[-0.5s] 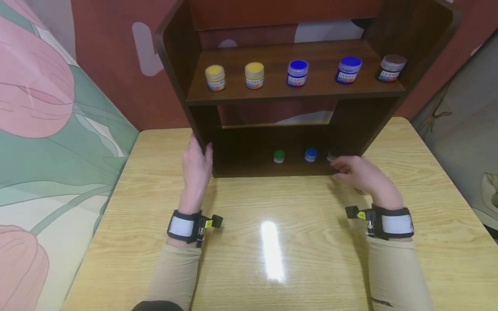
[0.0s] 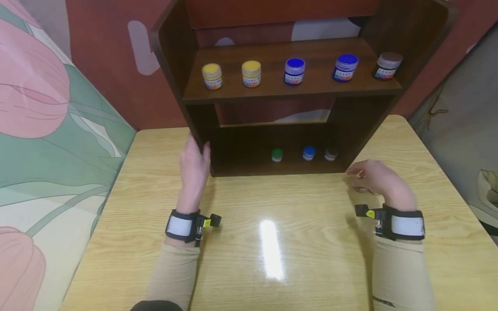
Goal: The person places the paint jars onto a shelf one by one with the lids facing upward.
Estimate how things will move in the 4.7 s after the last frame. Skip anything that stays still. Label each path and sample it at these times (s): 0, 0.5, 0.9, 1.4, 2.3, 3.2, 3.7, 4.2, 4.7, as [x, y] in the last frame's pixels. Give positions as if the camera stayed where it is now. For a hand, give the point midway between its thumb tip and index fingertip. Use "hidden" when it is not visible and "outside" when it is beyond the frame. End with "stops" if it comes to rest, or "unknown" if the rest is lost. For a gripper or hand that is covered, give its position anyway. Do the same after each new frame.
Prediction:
small red-lidded paint jar: [360, 184] [361, 182] [358, 182] [350, 181] [342, 181] [338, 179] stops
right hand: [352, 181] [360, 186] [357, 184] [349, 185] [341, 184] [337, 183] stops

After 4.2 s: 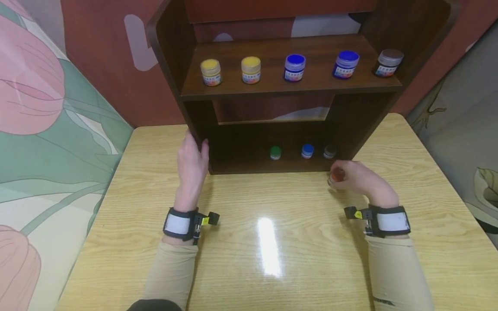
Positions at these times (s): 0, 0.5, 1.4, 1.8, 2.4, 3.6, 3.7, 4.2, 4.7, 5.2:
small red-lidded paint jar: [336, 176] [337, 176] [332, 168] [329, 164] [320, 159] [291, 151] [289, 152] [282, 151] [274, 152] [264, 152]
right hand: [333, 182] [334, 181] [328, 168] [328, 162] [321, 159] [291, 151] [289, 151] [282, 150] [273, 150] [264, 151]

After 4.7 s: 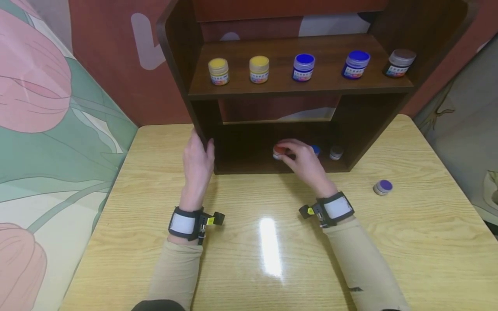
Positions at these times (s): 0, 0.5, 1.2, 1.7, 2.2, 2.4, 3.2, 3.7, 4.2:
small red-lidded paint jar: [279, 152] [270, 152] [259, 154] [256, 156] stops
right hand: [279, 151] [270, 151] [258, 154] [255, 155] stops

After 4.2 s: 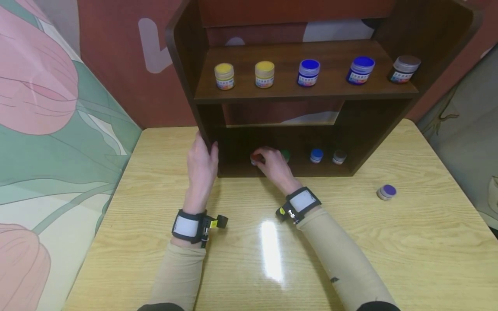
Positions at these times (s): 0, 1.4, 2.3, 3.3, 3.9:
right hand: [255, 159] [290, 160] [355, 175] unknown

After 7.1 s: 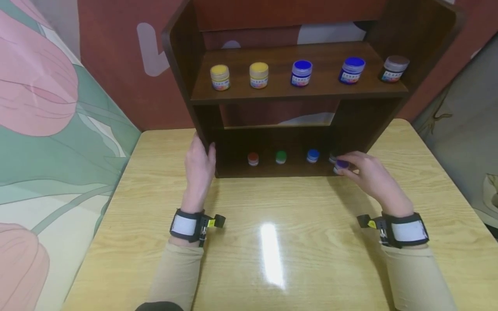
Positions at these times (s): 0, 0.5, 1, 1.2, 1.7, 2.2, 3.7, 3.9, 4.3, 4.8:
small purple-lidded paint jar: [341, 167] [342, 166] [339, 166] [335, 165] [322, 159] [298, 154] [268, 155] [265, 154] [257, 154] [247, 156]
right hand: [339, 167] [339, 166] [336, 164] [332, 163] [320, 156] [299, 152] [268, 152] [266, 152] [257, 153] [246, 155]

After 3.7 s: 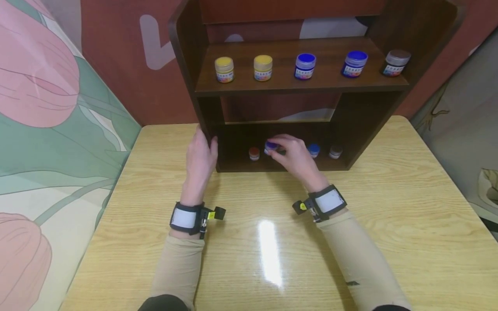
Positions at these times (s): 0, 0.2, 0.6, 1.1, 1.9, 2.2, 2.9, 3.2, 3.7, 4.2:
small purple-lidded paint jar: [271, 148] [268, 148] [260, 148] [250, 150] [237, 153] [235, 153] [231, 155] stops
right hand: [270, 146] [268, 146] [259, 147] [248, 150] [236, 153] [233, 154] [229, 157] stops

